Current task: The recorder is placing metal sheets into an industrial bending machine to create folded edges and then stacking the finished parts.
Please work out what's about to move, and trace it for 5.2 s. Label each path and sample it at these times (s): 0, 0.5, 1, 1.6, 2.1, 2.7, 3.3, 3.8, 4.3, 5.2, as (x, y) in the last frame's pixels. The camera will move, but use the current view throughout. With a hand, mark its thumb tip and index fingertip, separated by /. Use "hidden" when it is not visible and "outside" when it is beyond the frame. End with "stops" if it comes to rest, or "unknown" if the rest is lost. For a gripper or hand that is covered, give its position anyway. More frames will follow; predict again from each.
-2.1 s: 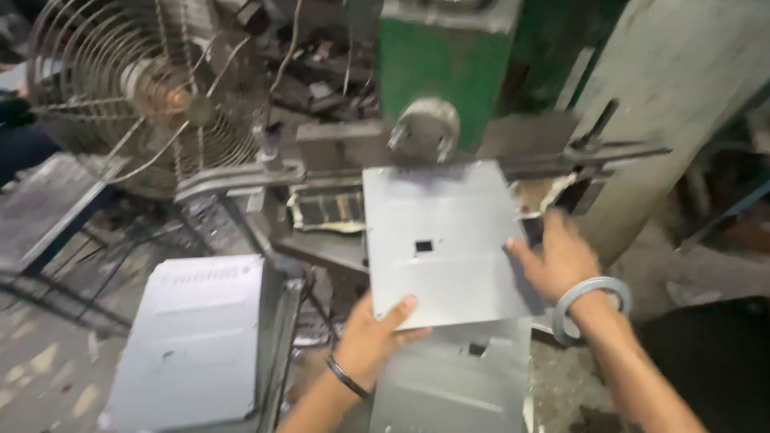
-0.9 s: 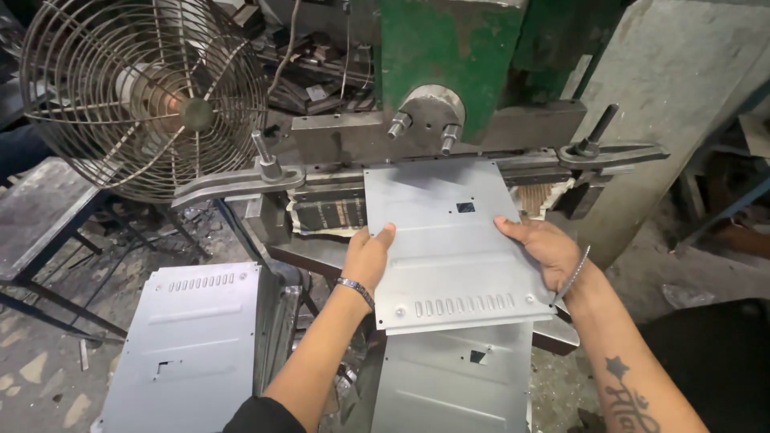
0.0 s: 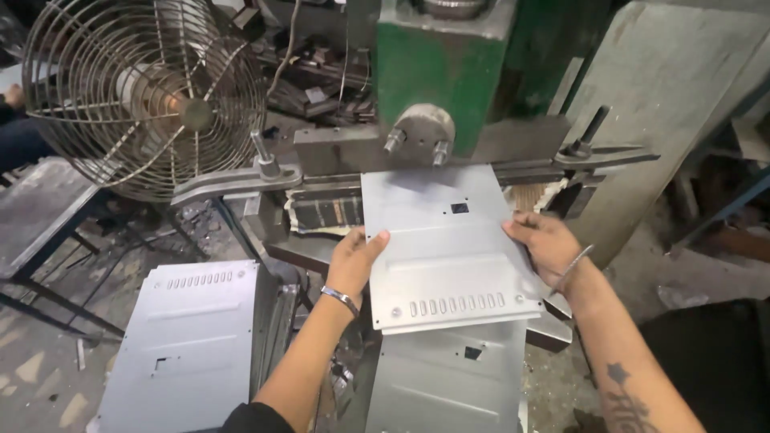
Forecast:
grey vented metal sheet: (448, 247) (449, 374) stops
grey vented metal sheet: (185, 346) (184, 351) (147, 394) (433, 250) (442, 245) (437, 272) (432, 282) (436, 244) (441, 238) (448, 249)
left hand: (384, 235)/(385, 235) (145, 298)/(112, 309) (111, 420)/outside (376, 244)/(386, 244) (383, 239)/(393, 239) (408, 342)/(408, 315) (376, 254)/(345, 241) (382, 220)/(383, 221) (386, 216)/(387, 219) (383, 224)/(380, 229)
right hand: (507, 225)/(504, 227) (576, 322)/(566, 325) (502, 320)/(490, 321) (500, 242)/(496, 249) (503, 240)/(500, 246) (468, 257)/(486, 198) (478, 265)/(474, 269) (482, 232)/(478, 240) (485, 227)/(484, 238) (491, 230)/(492, 233)

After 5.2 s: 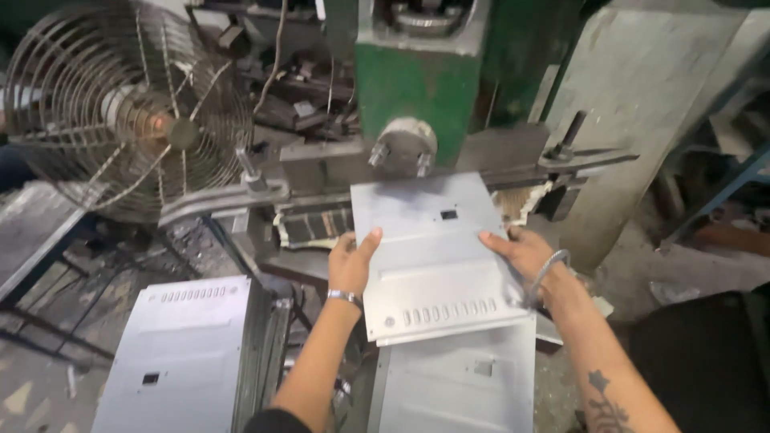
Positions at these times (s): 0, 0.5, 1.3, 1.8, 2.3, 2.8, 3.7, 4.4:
grey vented metal sheet: (438, 256) (449, 364) (422, 359) (421, 374) stops
grey vented metal sheet: (176, 363) (176, 363) (176, 363) (224, 359) (268, 356) (431, 250) (439, 245) (432, 264)
left hand: (377, 232)/(374, 237) (402, 373)/(384, 351) (350, 335)/(353, 338) unknown
right hand: (484, 235)/(486, 238) (496, 390)/(550, 373) (511, 376)/(513, 377) (597, 360)/(593, 361) (461, 344)/(438, 348) (485, 229)/(481, 240) (477, 216)/(496, 190) (486, 257)/(474, 265)

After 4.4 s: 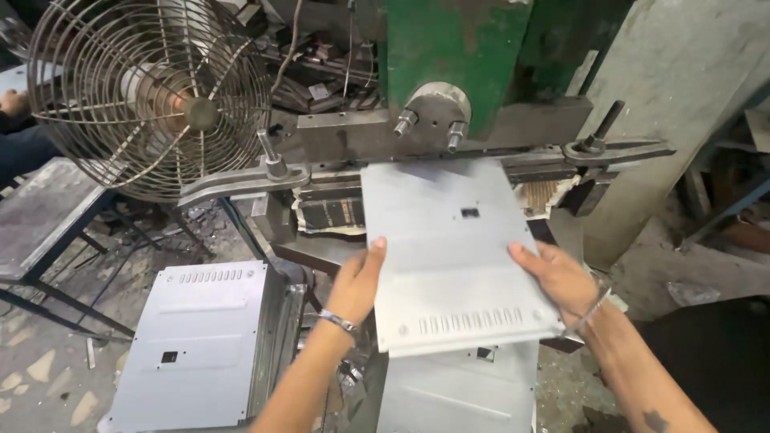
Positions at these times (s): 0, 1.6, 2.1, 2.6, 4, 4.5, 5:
grey vented metal sheet: (457, 255) (468, 322) (479, 388) stops
grey vented metal sheet: (192, 344) (192, 344) (229, 345) (263, 346) (457, 246) (433, 360) (461, 242)
left hand: (383, 242)/(379, 244) (355, 302)/(351, 282) unknown
right hand: (510, 249)/(497, 257) (556, 298)/(552, 297) (587, 342)/(576, 347) (472, 338)/(454, 341) (510, 233)/(534, 206) (472, 352)/(471, 329) (509, 231)/(499, 246)

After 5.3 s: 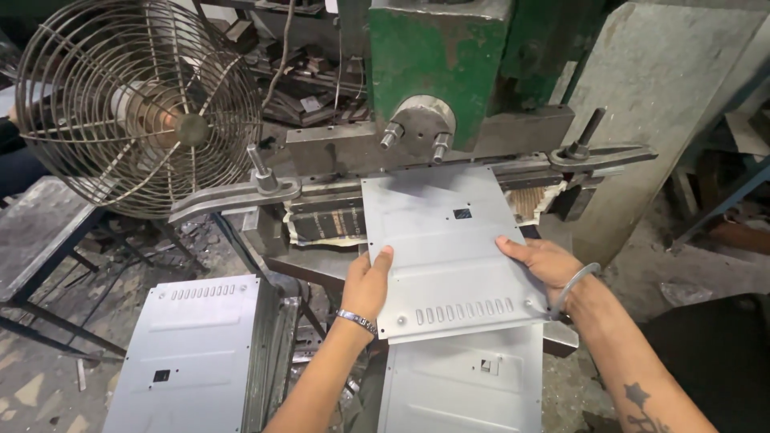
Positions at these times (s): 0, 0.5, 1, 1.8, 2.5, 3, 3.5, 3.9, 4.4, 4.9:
grey vented metal sheet: (451, 253) (451, 254) (453, 302) (454, 381) stops
grey vented metal sheet: (186, 361) (186, 361) (186, 361) (193, 401) (441, 257) (450, 252) (450, 266) (445, 375) (447, 255) (449, 253)
left hand: (387, 248)/(397, 251) (386, 250)/(398, 251) (385, 316)/(378, 296) (165, 407)/(135, 404) (384, 256)/(394, 258) (390, 254)/(401, 256) (407, 328)/(410, 312) (368, 326)/(368, 300) (383, 246)/(388, 250) (382, 244)/(397, 247)
right hand: (499, 242)/(492, 255) (497, 242)/(490, 255) (528, 305)/(529, 307) (532, 340)/(524, 343) (512, 253)/(500, 262) (513, 250)/(502, 259) (508, 258)/(532, 215) (474, 344)/(478, 325) (503, 238)/(513, 244) (506, 236)/(508, 243)

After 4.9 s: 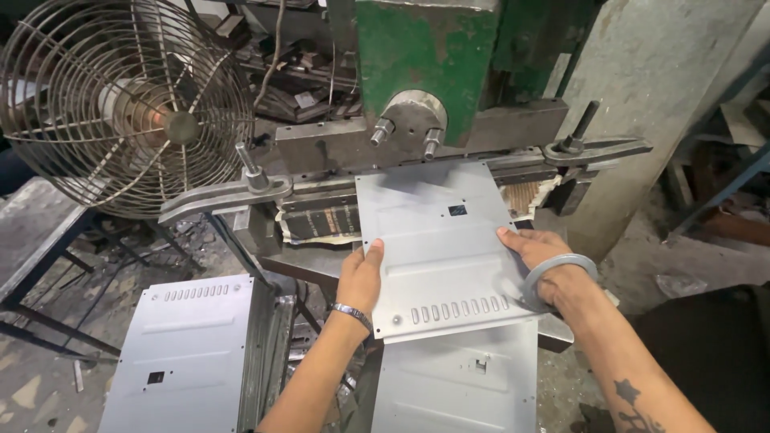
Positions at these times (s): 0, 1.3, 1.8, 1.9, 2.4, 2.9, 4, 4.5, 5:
grey vented metal sheet: (443, 249) (449, 372) stops
grey vented metal sheet: (180, 362) (180, 362) (185, 399) (232, 371) (442, 254) (440, 252) (433, 280) (441, 249) (441, 250)
left hand: (377, 241)/(392, 244) (116, 365)/(86, 365) outside (199, 406)/(204, 395) (380, 252)/(387, 252) (378, 251)/(389, 254) (365, 266)/(363, 269) (378, 247)/(385, 248) (378, 248)/(384, 247)
right hand: (502, 231)/(504, 238) (569, 337)/(560, 347) (505, 343)/(495, 350) (474, 343)/(457, 356) (495, 231)/(494, 240) (492, 230)/(492, 238) (479, 262)/(480, 266) (485, 233)/(485, 242) (487, 233)/(484, 242)

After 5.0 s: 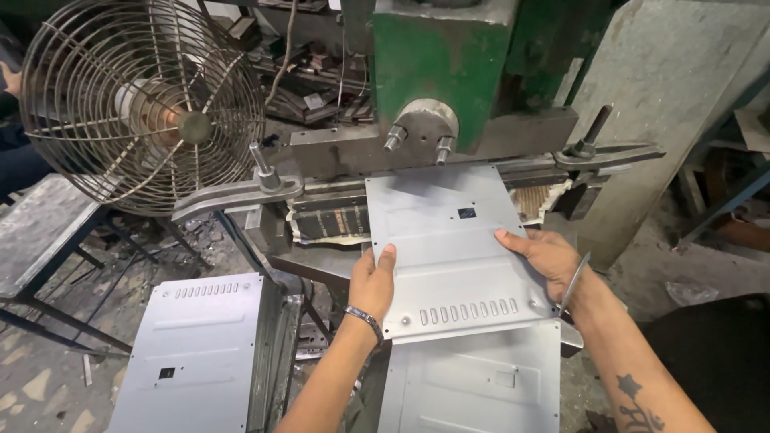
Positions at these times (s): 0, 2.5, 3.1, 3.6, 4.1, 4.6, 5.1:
grey vented metal sheet: (456, 250) (466, 380) stops
grey vented metal sheet: (190, 358) hidden (447, 256) (447, 255) (447, 254) (434, 352) (447, 257)
right hand: (500, 234)/(496, 243) (477, 342)/(461, 355) (512, 260)/(504, 269) (511, 259)/(503, 267) (511, 253)/(530, 230) (479, 335)/(483, 325) (506, 249)/(500, 256)

